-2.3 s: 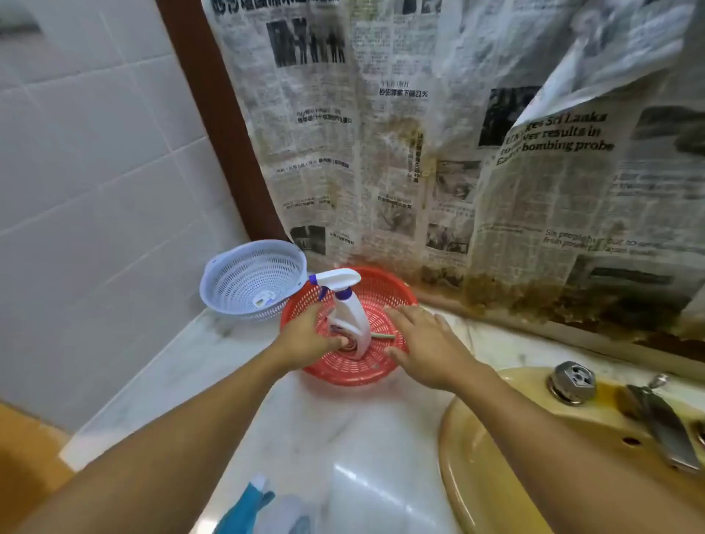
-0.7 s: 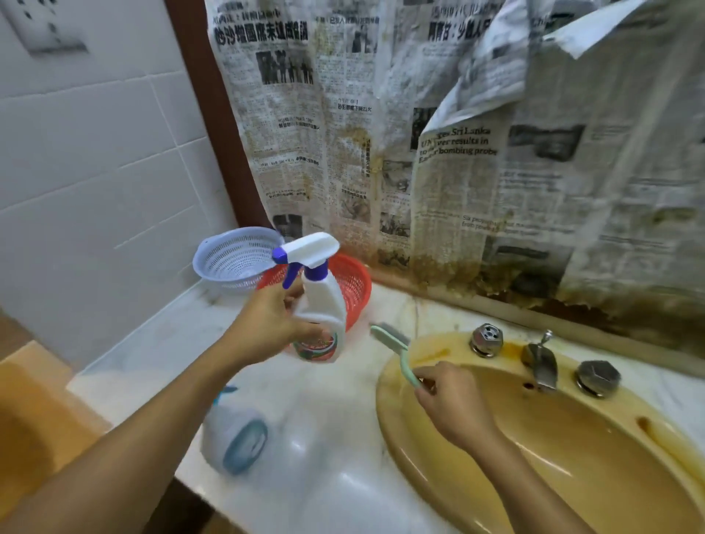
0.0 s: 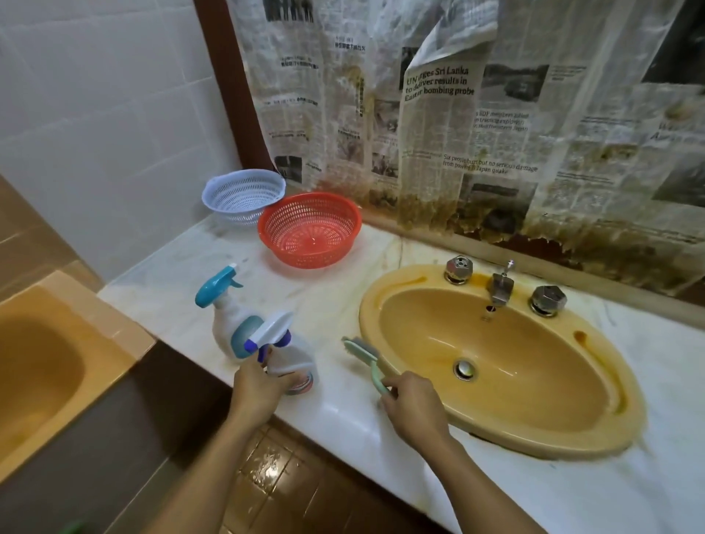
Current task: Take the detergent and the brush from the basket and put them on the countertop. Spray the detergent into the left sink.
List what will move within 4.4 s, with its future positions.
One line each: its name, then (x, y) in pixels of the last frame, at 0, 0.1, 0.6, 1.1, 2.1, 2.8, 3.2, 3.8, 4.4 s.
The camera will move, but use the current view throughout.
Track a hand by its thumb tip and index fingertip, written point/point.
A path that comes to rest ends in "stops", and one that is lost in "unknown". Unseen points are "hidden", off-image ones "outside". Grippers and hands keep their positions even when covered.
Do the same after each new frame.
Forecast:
white spray bottle with purple nozzle: (285, 355) (283, 352) (283, 340) (316, 353) outside (506, 517) (490, 507) (464, 485) (423, 451)
light green scrub brush: (371, 362) (367, 360) (335, 340) (335, 342) stops
left hand: (305, 378)/(289, 351) (304, 377)/(287, 350) (296, 370)/(288, 341) (321, 385)/(326, 349) outside/(579, 513) outside/(513, 513) outside/(497, 503) (466, 528)/(469, 481) (426, 487)/(431, 453)
right hand: (390, 391)/(379, 392) (384, 387)/(374, 391) (354, 366)/(349, 372) (320, 352)/(320, 324) (625, 487)/(620, 475) (502, 419)/(514, 451) (491, 406)/(497, 425) (463, 396)/(472, 425) (428, 374)/(431, 396)

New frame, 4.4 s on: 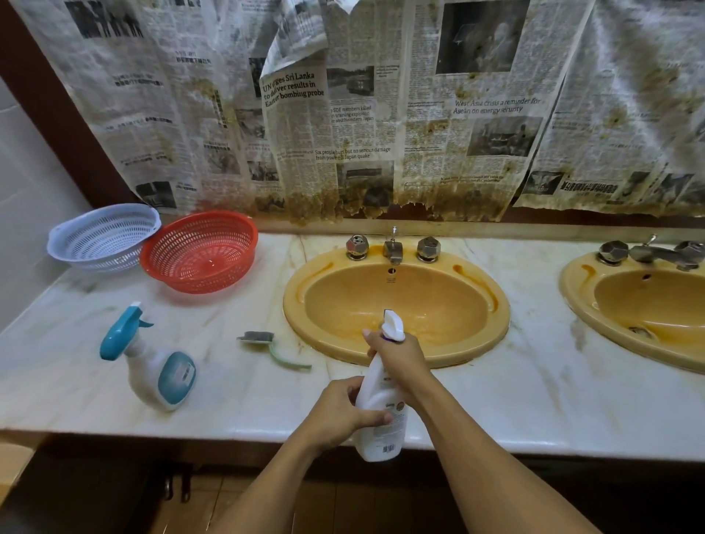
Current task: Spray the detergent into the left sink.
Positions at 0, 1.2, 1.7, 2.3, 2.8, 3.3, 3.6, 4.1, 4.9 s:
white spray bottle with purple nozzle: (382, 392) (443, 399) (456, 408) (506, 380) (534, 355) (550, 336) (561, 332) (568, 340) (558, 331)
left hand: (394, 415)/(388, 391) (466, 415)/(452, 399) (483, 429)/(463, 408) (523, 404)/(481, 373) (449, 419)/(381, 373) (449, 422)/(382, 372) (453, 412)/(386, 372) (437, 381)/(389, 370) (440, 382)/(385, 371)
right hand: (365, 331)/(373, 347) (404, 341)/(407, 352) (421, 345)/(430, 359) (466, 326)/(459, 337) (481, 331)/(484, 340) (493, 321)/(498, 322) (502, 313)/(494, 307) (506, 309)/(508, 306) (509, 287)/(514, 301)

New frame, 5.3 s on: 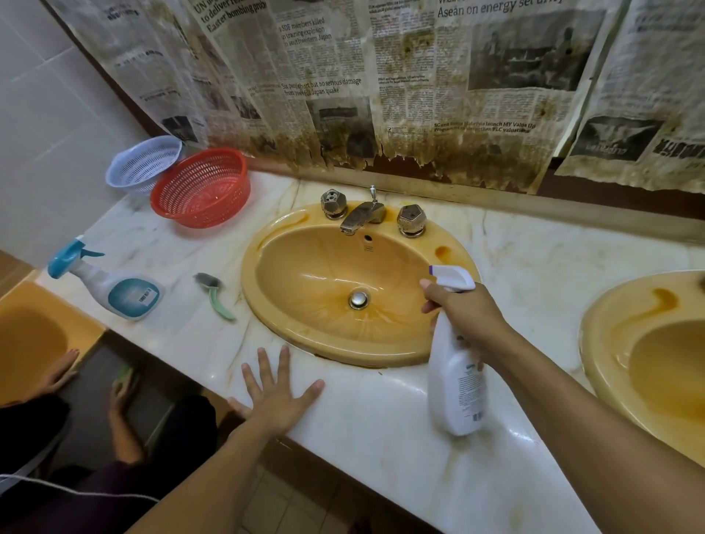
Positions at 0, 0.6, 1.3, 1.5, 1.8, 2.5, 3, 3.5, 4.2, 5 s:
white spray bottle with purple nozzle: (456, 358) (473, 391) (325, 361) (297, 368) (287, 353) (278, 341) (248, 346) (221, 378) (282, 461) (328, 472)
left hand: (324, 380)/(284, 348) (327, 386)/(283, 347) (247, 365)/(227, 317) (245, 368)/(227, 316) (243, 370)/(227, 317) (239, 367)/(233, 319) (219, 362)/(217, 317) (219, 366)/(216, 319) stops
right hand: (421, 281)/(425, 298) (417, 321)/(427, 327) (336, 281)/(333, 308) (318, 291)/(317, 314) (310, 282)/(319, 297) (302, 275)/(306, 294) (264, 281)/(269, 297) (219, 304)/(232, 309) (313, 378)/(317, 397) (372, 394)/(374, 408)

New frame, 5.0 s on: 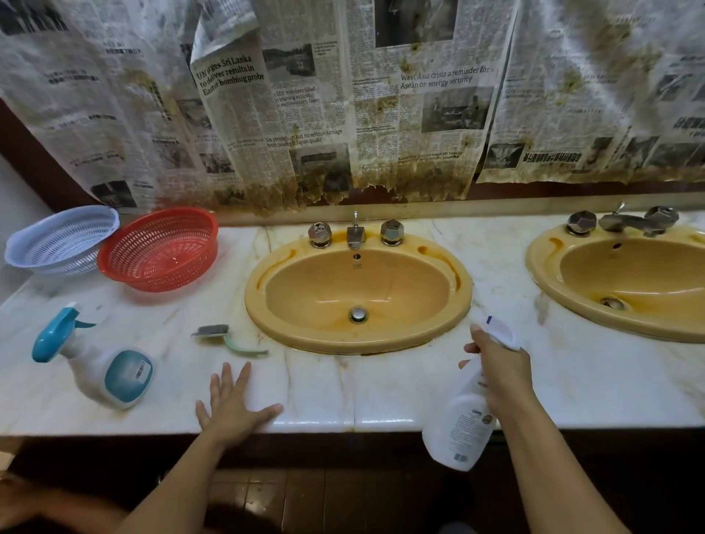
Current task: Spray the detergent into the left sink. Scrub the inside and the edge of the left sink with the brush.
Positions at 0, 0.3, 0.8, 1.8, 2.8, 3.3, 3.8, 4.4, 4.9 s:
white spray bottle with purple nozzle: (467, 402) (475, 363) (453, 337) (318, 339) (180, 359) stops
light green scrub brush: (227, 340) (227, 340) (227, 340) (227, 340) (227, 340) (257, 340) (349, 282) (394, 287) (387, 313)
left hand: (280, 404)/(246, 363) (281, 404)/(246, 362) (283, 404)/(246, 360) (270, 404)/(249, 367) (193, 386)/(174, 367) (217, 424)/(201, 410) (285, 357)/(255, 345) (290, 344)/(264, 337) (289, 347)/(263, 336)
right hand: (471, 327)/(469, 344) (478, 296)/(476, 315) (452, 275)/(455, 285) (288, 321)/(299, 298) (248, 350)/(243, 327) (283, 361)/(274, 364) (364, 314)/(361, 294) (401, 286)/(398, 274) (391, 306)/(388, 312)

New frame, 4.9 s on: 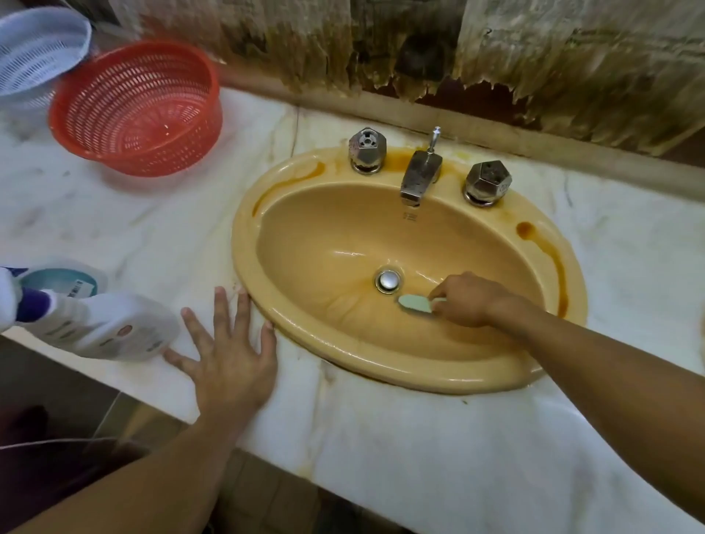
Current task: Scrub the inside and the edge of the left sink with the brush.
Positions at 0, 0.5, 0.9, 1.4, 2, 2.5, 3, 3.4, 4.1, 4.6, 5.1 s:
light green scrub brush: (426, 304) (395, 294) (389, 290) (393, 311) (395, 295) (396, 293) (404, 297) (362, 315) (392, 323) (405, 330) (433, 308)
right hand: (435, 305)/(428, 306) (404, 297)/(401, 302) (401, 288)/(391, 290) (404, 310)/(395, 310) (402, 294)/(394, 294) (406, 295)/(403, 301) (413, 300)/(407, 301) (369, 317)/(361, 316) (401, 324)/(392, 322) (411, 332)/(402, 330) (441, 310)/(429, 306)

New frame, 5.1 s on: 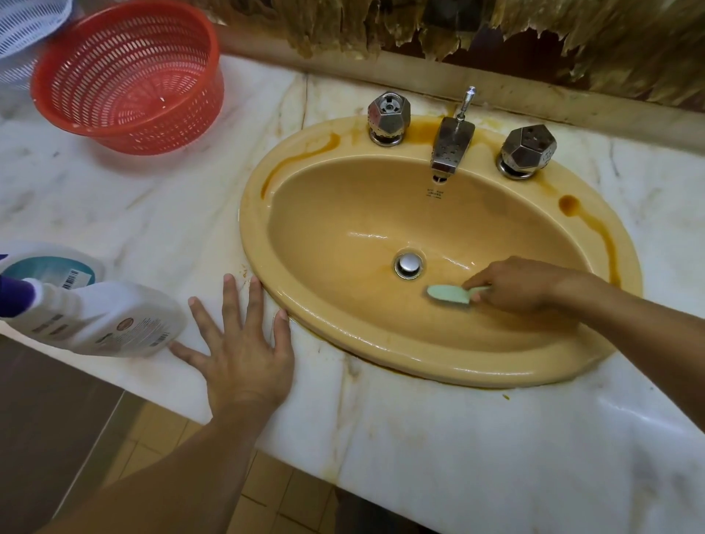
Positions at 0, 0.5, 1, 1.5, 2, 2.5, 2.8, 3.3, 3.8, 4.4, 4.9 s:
light green scrub brush: (462, 294) (411, 302) (416, 287) (447, 325) (528, 313) (464, 327) (547, 330) (534, 287) (517, 274) (444, 287) (480, 265)
right hand: (471, 296)/(456, 291) (425, 304)/(409, 298) (424, 296)/(410, 285) (466, 325)/(446, 323) (536, 316)/(530, 323) (481, 329)/(471, 333) (557, 332)/(554, 335) (548, 289)/(535, 284) (534, 278)/(509, 267) (452, 295)/(441, 285) (494, 269)/(479, 252)

